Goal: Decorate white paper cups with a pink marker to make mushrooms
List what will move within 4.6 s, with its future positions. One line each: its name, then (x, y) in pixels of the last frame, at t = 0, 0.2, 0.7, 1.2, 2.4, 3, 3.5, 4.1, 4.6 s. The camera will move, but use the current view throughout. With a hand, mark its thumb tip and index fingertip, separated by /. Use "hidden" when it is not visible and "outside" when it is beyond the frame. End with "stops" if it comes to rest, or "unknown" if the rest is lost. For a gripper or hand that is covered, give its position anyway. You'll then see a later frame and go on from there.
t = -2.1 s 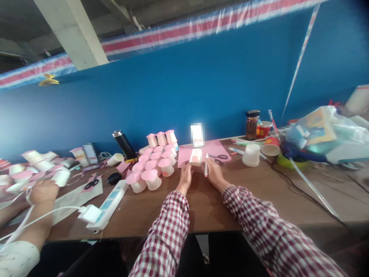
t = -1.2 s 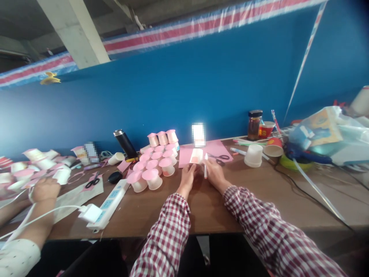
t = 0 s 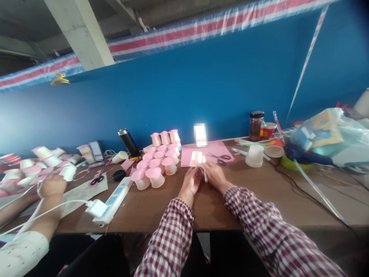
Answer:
pink marker with white barrel: (205, 169) (205, 169) (204, 169) (205, 168) (216, 165) (216, 167) (214, 168) (213, 168) (207, 171)
left hand: (199, 168)/(196, 168) (200, 168)/(197, 169) (199, 167)/(196, 169) (198, 167)/(195, 169) (199, 167)/(198, 166) (199, 168)/(198, 167) (195, 167)/(196, 167) (193, 165)/(196, 167) (191, 163)/(196, 167)
right hand: (202, 168)/(201, 169) (203, 168)/(202, 170) (202, 169)/(200, 169) (204, 167)/(200, 165) (206, 163)/(206, 166) (205, 164)/(205, 167) (205, 167)/(204, 167) (208, 163)/(206, 160) (204, 169)/(200, 164)

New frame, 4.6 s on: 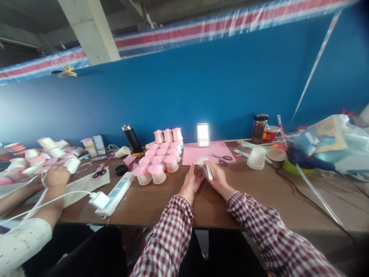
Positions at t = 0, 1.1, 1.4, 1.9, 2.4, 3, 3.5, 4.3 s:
white paper cup with pink cap: (202, 163) (199, 153) stops
pink marker with white barrel: (209, 170) (214, 161) (217, 161) (215, 162) stops
right hand: (205, 168)/(202, 163) (209, 156)/(204, 157) (209, 157)/(206, 162) (207, 159)/(207, 160) stops

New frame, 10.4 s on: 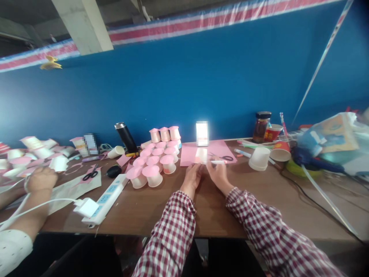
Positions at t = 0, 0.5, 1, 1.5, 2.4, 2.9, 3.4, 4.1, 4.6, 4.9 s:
right hand: (208, 160)/(208, 162) (208, 161)/(208, 163) (208, 160)/(208, 162) (209, 160)/(209, 162) (208, 161)/(208, 163) (209, 160)/(209, 163) (209, 160)/(209, 162) (209, 160)/(210, 163) (208, 158)/(208, 154) (207, 159)/(206, 153)

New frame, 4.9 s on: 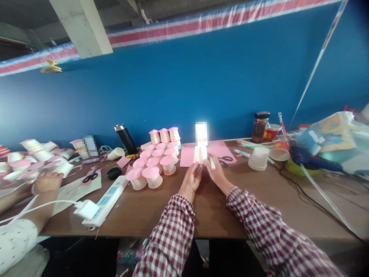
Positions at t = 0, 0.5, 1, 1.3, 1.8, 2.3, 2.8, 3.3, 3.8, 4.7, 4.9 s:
pink marker with white barrel: (212, 162) (212, 163) (220, 160) stops
right hand: (206, 159)/(206, 153) (205, 160)/(207, 153) (211, 158)/(208, 160) (209, 159)/(207, 161) (208, 159)/(206, 161) (208, 159)/(206, 160) (209, 159)/(208, 160) stops

